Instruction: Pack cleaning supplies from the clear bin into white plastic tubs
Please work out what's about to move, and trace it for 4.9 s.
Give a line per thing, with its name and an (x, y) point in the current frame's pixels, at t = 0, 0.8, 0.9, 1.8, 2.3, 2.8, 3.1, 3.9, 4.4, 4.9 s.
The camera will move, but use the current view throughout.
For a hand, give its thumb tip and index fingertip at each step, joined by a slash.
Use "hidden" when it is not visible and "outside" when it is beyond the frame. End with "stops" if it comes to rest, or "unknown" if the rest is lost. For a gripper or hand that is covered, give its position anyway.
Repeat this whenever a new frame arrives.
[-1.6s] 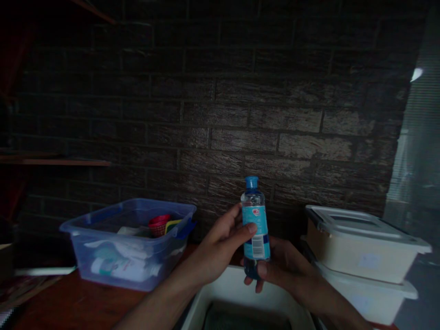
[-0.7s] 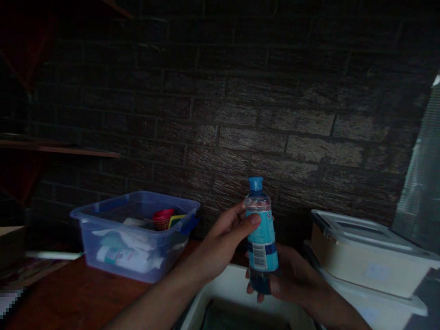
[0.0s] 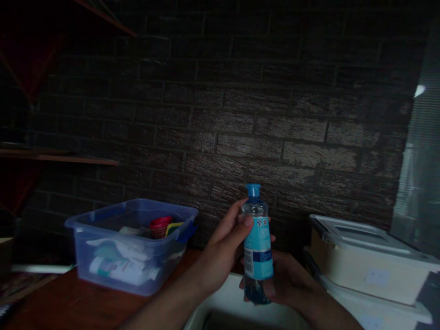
blue-capped dish soap bottle: (256, 244) (266, 235) (268, 237) (261, 249) (261, 252) (259, 251) (256, 253) (256, 251) (253, 250) (250, 247)
left hand: (252, 214)/(255, 203) (266, 239)/(252, 190) (269, 246)/(251, 190) (264, 225)/(260, 206) (260, 220)/(261, 207) (257, 217)/(259, 208) (257, 218)/(262, 211) (252, 213)/(258, 210) (254, 215)/(256, 206) (249, 212)/(254, 202)
right hand: (265, 294)/(244, 269) (280, 262)/(255, 255) (281, 258)/(258, 260) (265, 304)/(247, 256) (270, 308)/(249, 270) (266, 310)/(248, 270) (267, 313)/(241, 276) (272, 304)/(248, 284) (261, 317)/(244, 279) (253, 312)/(240, 270)

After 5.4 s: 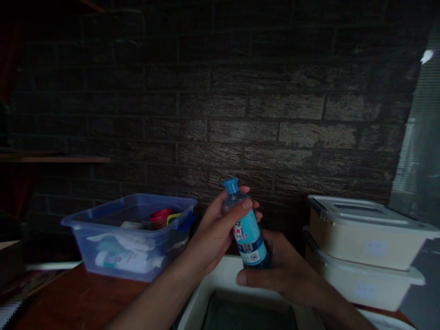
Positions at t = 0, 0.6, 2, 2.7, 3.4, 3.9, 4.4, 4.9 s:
blue-capped dish soap bottle: (246, 229) (246, 226) (268, 259) (278, 285) (278, 285) (278, 283) (258, 225) (246, 225)
left hand: (252, 199)/(248, 189) (249, 200)/(248, 189) (305, 297)/(302, 271) (309, 317)/(325, 309) (301, 314)/(317, 305) (309, 317)/(319, 303) (271, 233)/(259, 193) (243, 194)/(249, 198)
right hand: (241, 283)/(237, 252) (247, 268)/(243, 245) (261, 276)/(258, 267) (267, 280)/(255, 239) (266, 281)/(252, 241) (263, 277)/(254, 260) (253, 265)/(245, 230) (271, 240)/(241, 257)

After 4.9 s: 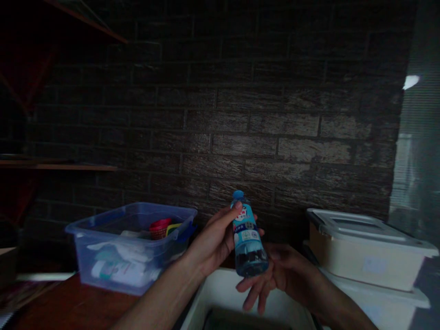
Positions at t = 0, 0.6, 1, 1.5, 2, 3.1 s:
blue-capped dish soap bottle: (246, 237) (245, 233) (249, 280) (269, 258) (269, 253) (269, 245)
left hand: (244, 205)/(249, 209) (240, 204)/(250, 212) (275, 262)/(280, 251) (261, 233)/(280, 232) (254, 263)/(279, 235) (265, 259)/(263, 229)
right hand: (269, 251)/(241, 268) (270, 266)/(256, 265) (278, 276)/(267, 230) (285, 266)/(276, 234) (285, 268)/(275, 238) (283, 276)/(281, 243)

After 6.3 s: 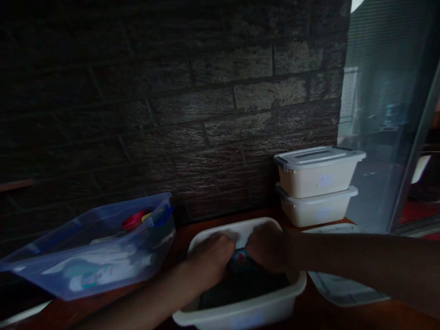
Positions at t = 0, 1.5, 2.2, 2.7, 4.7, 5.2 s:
blue-capped dish soap bottle: (239, 258) (234, 267) stops
left hand: (224, 266)/(232, 259) (210, 212)/(221, 213) (136, 219)/(134, 221) unknown
right hand: (263, 263)/(259, 257) (238, 207)/(241, 217) (148, 209)/(151, 206) (139, 225)/(148, 222) (144, 227)/(149, 220) (144, 227)/(148, 220)

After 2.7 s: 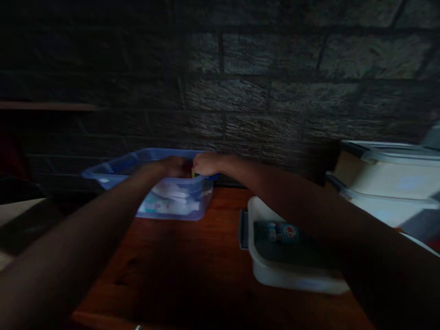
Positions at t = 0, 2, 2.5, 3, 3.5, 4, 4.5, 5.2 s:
yellow and green sponge: hidden hidden hidden hidden (167, 178) (174, 134) (331, 148) (353, 148)
right hand: (194, 172)/(198, 172) (192, 175)/(194, 171) (192, 176)/(194, 171) (192, 176)/(194, 171) (192, 174)/(194, 170) (202, 149)/(204, 140) (353, 166)/(335, 137) (382, 155)/(357, 134)

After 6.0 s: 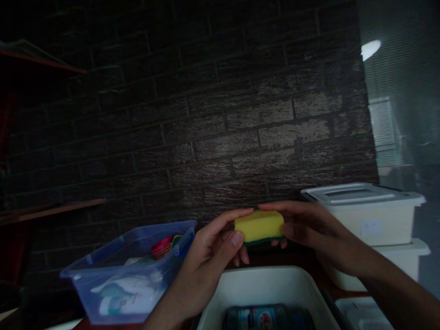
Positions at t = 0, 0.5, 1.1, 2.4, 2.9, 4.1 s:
left hand: (236, 234)/(245, 214) (251, 243)/(251, 215) (249, 237)/(253, 219) (247, 230)/(257, 221) (264, 248)/(261, 220) (249, 228)/(251, 212)
right hand: (281, 231)/(263, 211) (274, 235)/(261, 211) (272, 239)/(258, 215) (274, 230)/(258, 219) (269, 239)/(257, 215) (274, 220)/(264, 205)

